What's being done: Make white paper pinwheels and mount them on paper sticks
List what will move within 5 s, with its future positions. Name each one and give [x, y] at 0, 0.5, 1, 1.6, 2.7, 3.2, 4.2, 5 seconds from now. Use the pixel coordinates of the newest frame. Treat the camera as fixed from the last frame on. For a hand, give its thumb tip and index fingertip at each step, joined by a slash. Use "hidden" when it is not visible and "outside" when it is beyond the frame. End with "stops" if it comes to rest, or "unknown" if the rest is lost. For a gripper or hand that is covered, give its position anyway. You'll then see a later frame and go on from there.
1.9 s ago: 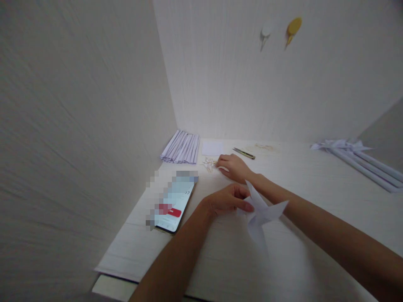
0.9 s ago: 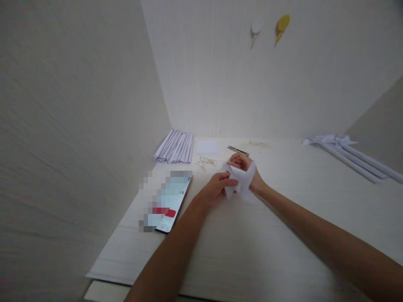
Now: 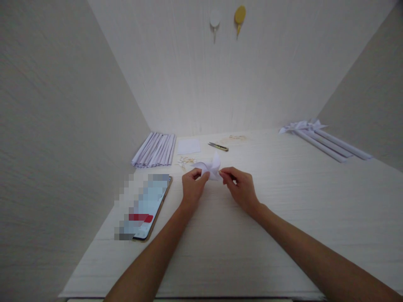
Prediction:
right hand: [221, 175]/[217, 179] [221, 173]/[217, 176] [219, 174]/[223, 184] [216, 179]/[224, 187] [221, 177]/[226, 187] stops

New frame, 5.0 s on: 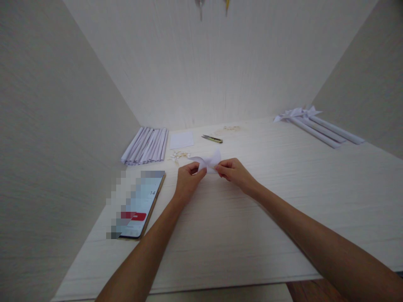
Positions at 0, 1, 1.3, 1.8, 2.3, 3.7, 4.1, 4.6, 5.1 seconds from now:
white paper pinwheel: [208, 163] [209, 163] [209, 162] [209, 163] [206, 162] [203, 160] [201, 159] [207, 165] [212, 169]
short cotton swab pin: hidden hidden hidden hidden hidden hidden [209, 169] [205, 191] [205, 191]
left hand: [207, 170]/[208, 171] [204, 168]/[207, 169] [204, 167]/[207, 168] [205, 167]/[207, 168] [204, 168]/[205, 171] [202, 165]/[204, 166] [200, 164]/[199, 165] [204, 166]/[202, 169] [202, 161]/[209, 170]
right hand: [215, 168]/[222, 177] [213, 169]/[217, 178] [213, 172]/[217, 182] [212, 168]/[217, 178] [211, 170]/[217, 182] [212, 169]/[216, 180] [210, 171]/[214, 179] [217, 162]/[222, 153] [214, 168]/[220, 158]

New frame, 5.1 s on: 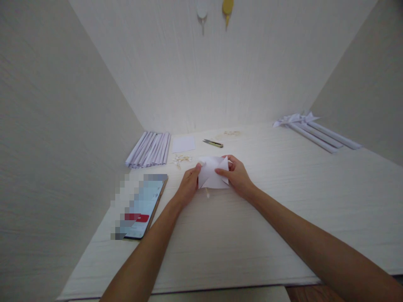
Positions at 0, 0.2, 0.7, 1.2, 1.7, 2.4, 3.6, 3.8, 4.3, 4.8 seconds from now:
left hand: [203, 164]/[210, 174] [202, 164]/[208, 175] [210, 171]/[213, 176] [209, 170]/[211, 178] [209, 168]/[211, 181] [208, 170]/[214, 174] stops

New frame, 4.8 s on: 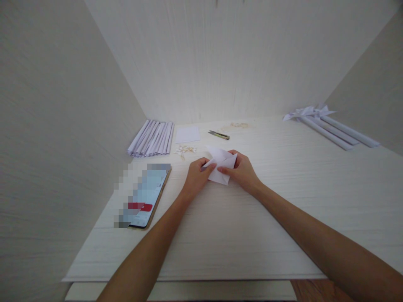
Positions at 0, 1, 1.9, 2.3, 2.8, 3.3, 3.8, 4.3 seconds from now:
left hand: [216, 164]/[213, 170] [217, 164]/[217, 165] [217, 165]/[217, 166] [218, 164]/[218, 165] [218, 165]/[219, 162] [216, 164]/[215, 173] [216, 165]/[216, 168] [213, 163]/[214, 166]
right hand: [219, 169]/[225, 160] [220, 165]/[225, 159] [220, 164]/[225, 159] [221, 163]/[225, 159] [221, 163]/[226, 160] [220, 163]/[225, 160] [220, 165]/[225, 159] [227, 157]/[226, 157]

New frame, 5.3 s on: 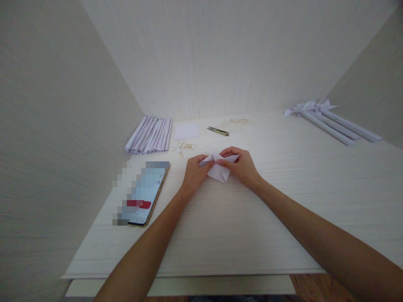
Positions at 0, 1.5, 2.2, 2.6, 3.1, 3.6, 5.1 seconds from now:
white paper pinwheel: [217, 165] [219, 162] [219, 162] [218, 161] [219, 161] [219, 162] [213, 158]

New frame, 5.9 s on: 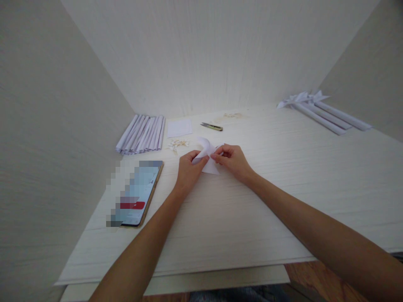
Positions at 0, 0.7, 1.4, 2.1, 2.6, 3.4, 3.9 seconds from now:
white paper pinwheel: [208, 156] [209, 161] [211, 160] [209, 157] [197, 152] [195, 148] [195, 144]
short cotton swab pin: hidden [198, 185] [198, 185] [198, 185] [198, 185] [205, 172] [204, 158]
left hand: [208, 157]/[209, 157] [207, 159]/[206, 164] [209, 159]/[207, 162] [204, 157]/[203, 163] [193, 150]/[192, 156] [192, 149]/[191, 155] [195, 149]/[196, 151]
right hand: [211, 155]/[214, 159] [212, 159]/[216, 162] [213, 158]/[223, 143] [221, 146]/[227, 138] [219, 151]/[221, 146] [205, 175]/[214, 172] [208, 161]/[208, 161]

